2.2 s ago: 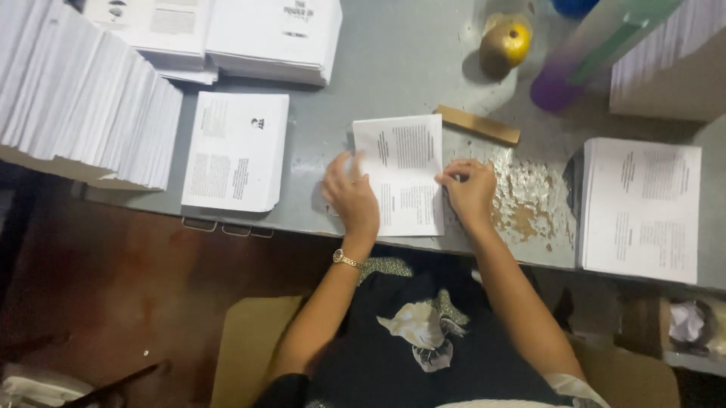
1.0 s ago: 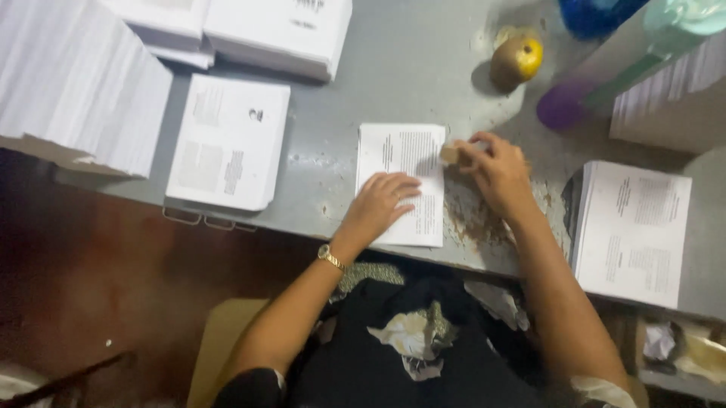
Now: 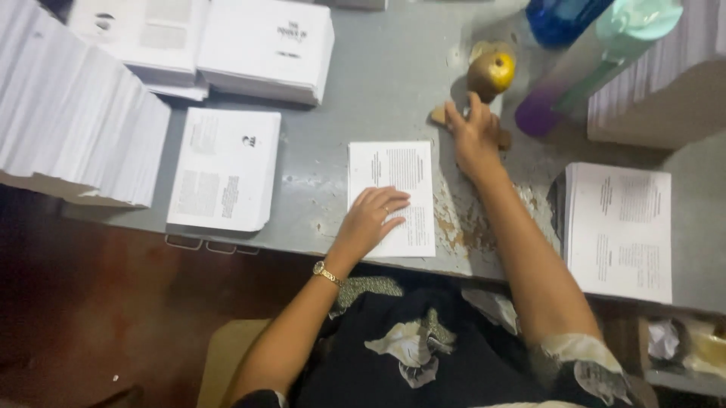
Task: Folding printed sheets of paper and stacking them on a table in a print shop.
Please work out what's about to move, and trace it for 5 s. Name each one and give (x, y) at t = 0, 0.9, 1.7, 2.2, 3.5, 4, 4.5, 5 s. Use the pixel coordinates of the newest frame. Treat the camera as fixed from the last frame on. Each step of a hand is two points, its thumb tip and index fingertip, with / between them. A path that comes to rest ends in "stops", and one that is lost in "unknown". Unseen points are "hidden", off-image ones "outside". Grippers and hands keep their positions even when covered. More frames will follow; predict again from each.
printed paper sheet: (391, 198) (648, 226) (605, 246) (605, 246) hidden hidden hidden hidden
printed paper sheet: (225, 169) (225, 169) (224, 164) (378, 207) (590, 232) (613, 242) stops
printed paper sheet: hidden hidden hidden (222, 170) (222, 170) (228, 166) (404, 218) (402, 223)
left hand: (405, 220)/(408, 204) (304, 201)/(315, 195) (219, 198)/(161, 194) (396, 254)/(406, 244) (213, 197)/(156, 198) (218, 202)/(176, 201) (413, 272)/(430, 252) (441, 299)/(434, 256)
right hand: (450, 129)/(454, 103) (642, 291)/(633, 258) (443, 254)/(444, 231) (444, 252)/(448, 235) (598, 259)/(606, 244) (465, 243)/(472, 222) (458, 243)/(455, 231) (442, 255)/(444, 240)

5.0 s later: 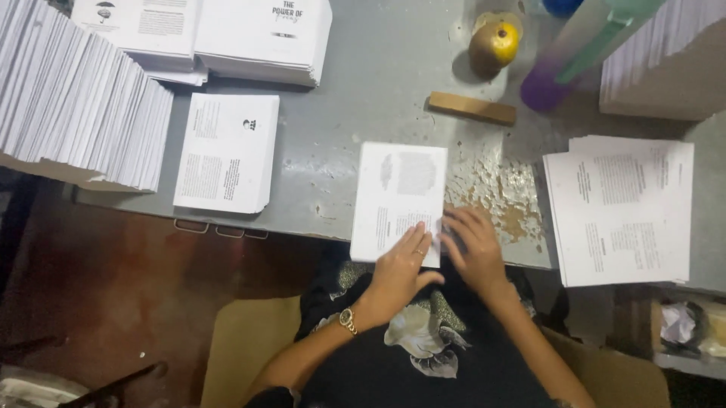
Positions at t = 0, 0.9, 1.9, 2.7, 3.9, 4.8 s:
printed paper sheet: (399, 204) (392, 216) (410, 194) (394, 230) (399, 235) (393, 252)
left hand: (439, 279)/(432, 237) (349, 170)/(357, 163) (407, 179)/(435, 177) (365, 250)/(362, 235) (368, 240)/(359, 233) (350, 249)/(350, 245)
right hand: (440, 236)/(442, 221) (414, 277)/(421, 232) (451, 239)/(441, 218) (439, 253)/(430, 230) (431, 252)/(437, 238) (446, 272)/(445, 268)

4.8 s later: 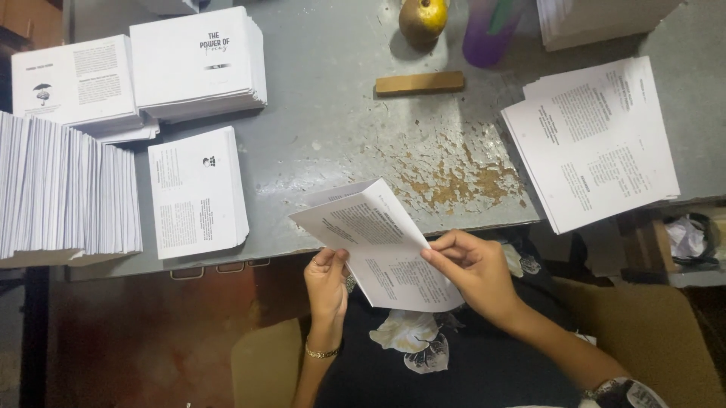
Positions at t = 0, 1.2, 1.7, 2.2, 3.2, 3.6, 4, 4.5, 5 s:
wooden folding block: (420, 84) (420, 84) (420, 84) (420, 84) (420, 84) (420, 84) (422, 137) (446, 214) (429, 94)
printed paper sheet: (377, 246) (372, 200) (376, 199) (356, 183) (356, 178) (356, 181) (353, 183) stops
left hand: (341, 252)/(340, 248) (344, 211)/(329, 209) (347, 200)/(334, 196) (330, 184)/(311, 182) (377, 194)/(394, 180) (382, 195)/(393, 182) (382, 195)/(380, 169) (381, 197)/(373, 168) (380, 199)/(370, 168)
right hand: (425, 253)/(425, 249) (421, 195)/(422, 190) (416, 188)/(418, 179) (398, 170)/(402, 165) (398, 163)/(406, 156) (403, 126)/(411, 120) (415, 146)/(403, 125) (437, 220)/(419, 209) (412, 105)/(404, 72)

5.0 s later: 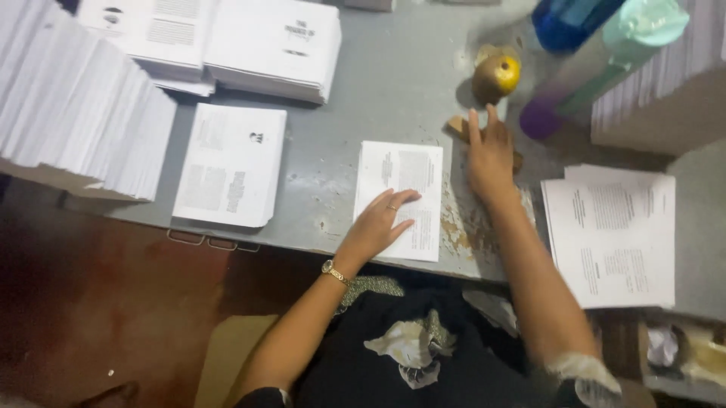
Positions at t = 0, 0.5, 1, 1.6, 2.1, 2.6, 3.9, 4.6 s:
printed paper sheet: (398, 201) (413, 230) (606, 224) (616, 235) stops
printed paper sheet: (229, 165) (229, 165) (229, 165) (222, 156) (382, 207) (385, 217) (414, 213) (410, 231)
left hand: (412, 223)/(415, 191) (339, 199)/(348, 190) (226, 198)/(181, 196) (229, 201)/(222, 197) (421, 272)/(419, 246) (389, 198)/(362, 162) (444, 217)/(436, 186) (364, 261)/(361, 268)
right hand: (463, 147)/(469, 116) (461, 278)/(436, 263) (617, 298)/(601, 260) (475, 256)/(458, 244) (429, 262)/(428, 245) (417, 272)/(424, 251) (443, 254)/(454, 238) (451, 259)/(457, 232)

